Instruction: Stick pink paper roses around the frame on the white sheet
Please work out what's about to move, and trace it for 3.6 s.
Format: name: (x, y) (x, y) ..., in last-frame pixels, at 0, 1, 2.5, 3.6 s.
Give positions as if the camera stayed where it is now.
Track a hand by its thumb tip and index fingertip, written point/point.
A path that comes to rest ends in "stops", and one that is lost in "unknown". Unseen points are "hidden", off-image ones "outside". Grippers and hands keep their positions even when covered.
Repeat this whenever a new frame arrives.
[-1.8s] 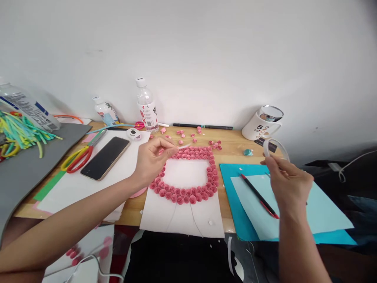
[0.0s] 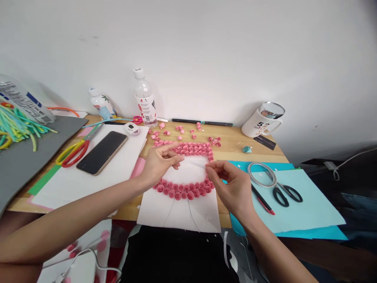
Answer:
white tape strip: (196, 163) (192, 180) (194, 179) (195, 177)
right hand: (209, 169)/(208, 170) (208, 176)/(205, 180) (206, 176)/(203, 179) (208, 176)/(202, 178)

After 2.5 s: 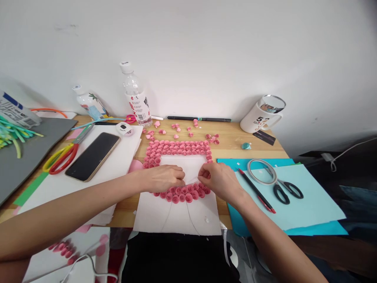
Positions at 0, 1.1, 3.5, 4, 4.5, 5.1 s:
white tape strip: (192, 181) (192, 178) (193, 173) hidden hidden hidden
left hand: (174, 180)/(177, 189) (174, 178)/(192, 186) (185, 180)/(194, 188) (186, 179)/(194, 187) (182, 177)/(199, 181) (181, 177)/(198, 180)
right hand: (204, 177)/(202, 180) (207, 177)/(201, 178) (206, 176)/(202, 175) (204, 173)/(200, 174) (223, 160)/(218, 163) (222, 177)/(206, 175)

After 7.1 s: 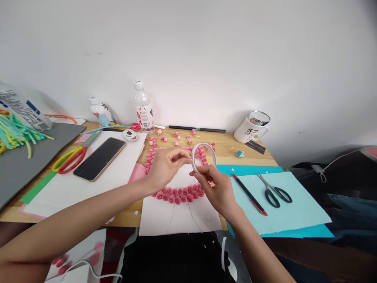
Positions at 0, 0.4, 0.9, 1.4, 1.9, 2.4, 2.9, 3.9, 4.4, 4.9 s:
white double-sided tape roll: (204, 159) (213, 152) (257, 149) (262, 176) stops
white tape strip: hidden (194, 147) (207, 142) (200, 173) (197, 173) (198, 173) (197, 171) (199, 168) (199, 171) (232, 158)
left hand: (193, 159)/(191, 160) (185, 141)/(179, 143) (192, 142)/(186, 148) (194, 161)/(189, 163) (193, 165)/(190, 166) (194, 163)/(192, 166) (194, 162)/(192, 166) (196, 158)/(194, 162) (197, 163)/(196, 167) (198, 158)/(195, 164)
right hand: (197, 174)/(196, 174) (217, 162)/(213, 159) (272, 159)/(269, 166) (228, 179)/(228, 174) (208, 186)/(200, 187) (208, 186)/(199, 187) (207, 185)/(196, 183) (209, 177)/(203, 182) (207, 179)/(202, 183) (240, 172)/(237, 176)

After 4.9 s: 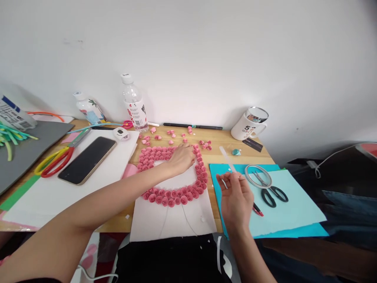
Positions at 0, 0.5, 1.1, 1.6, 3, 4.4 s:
white tape strip: (227, 160) (220, 180) (218, 182) (216, 182) (215, 188) (213, 186)
right hand: (236, 174)/(232, 179) (226, 194)/(220, 196) (224, 194)/(219, 195) (223, 194)/(218, 196) (222, 199)/(217, 201) (221, 198)/(216, 201)

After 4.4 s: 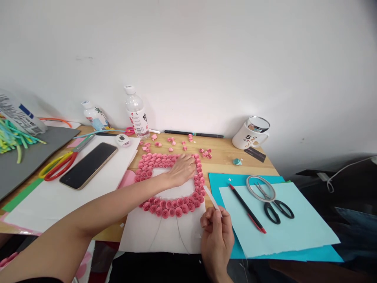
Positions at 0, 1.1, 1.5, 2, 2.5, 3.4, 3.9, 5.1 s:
white tape strip: (211, 197) (210, 197) (208, 196) (208, 189) (190, 183) (191, 179) (192, 179) (193, 175)
white tape backing strip: hidden (151, 160) (128, 149) outside (183, 262) stops
left hand: (194, 169)/(190, 174) (143, 151)/(141, 153) (120, 138)/(120, 142) (180, 281)/(177, 282) (186, 173)/(181, 182) (188, 168)/(188, 171) (191, 168)/(190, 171) (185, 184)/(193, 186)
right hand: (218, 211)/(213, 214) (215, 212)/(211, 213) (214, 212)/(211, 213) (219, 202)/(217, 200) (199, 200)/(194, 197) (200, 190)/(193, 192) (200, 188)/(194, 191) (198, 193)/(196, 185)

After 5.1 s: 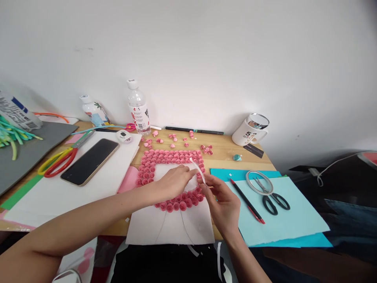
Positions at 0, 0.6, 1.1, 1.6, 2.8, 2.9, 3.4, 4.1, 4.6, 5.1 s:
white tape strip: (198, 169) (205, 178) (199, 195) (192, 194) (194, 185) (195, 187) (197, 164) (195, 168) stops
left hand: (189, 179)/(196, 181) (181, 167)/(183, 165) (188, 187)/(180, 200) (187, 195)/(180, 206) (187, 195)/(192, 195) (190, 198)/(194, 198) (178, 179)/(183, 182) (179, 179)/(191, 177) (192, 173)/(194, 175) (191, 171)/(192, 177)
right hand: (203, 187)/(201, 179) (212, 185)/(209, 180) (207, 206)/(201, 190) (195, 191)/(195, 200) (201, 179)/(194, 190) (197, 182)/(196, 193) (199, 158)/(199, 160) (198, 163)/(198, 166) (200, 164)/(200, 168) (201, 165)/(201, 169)

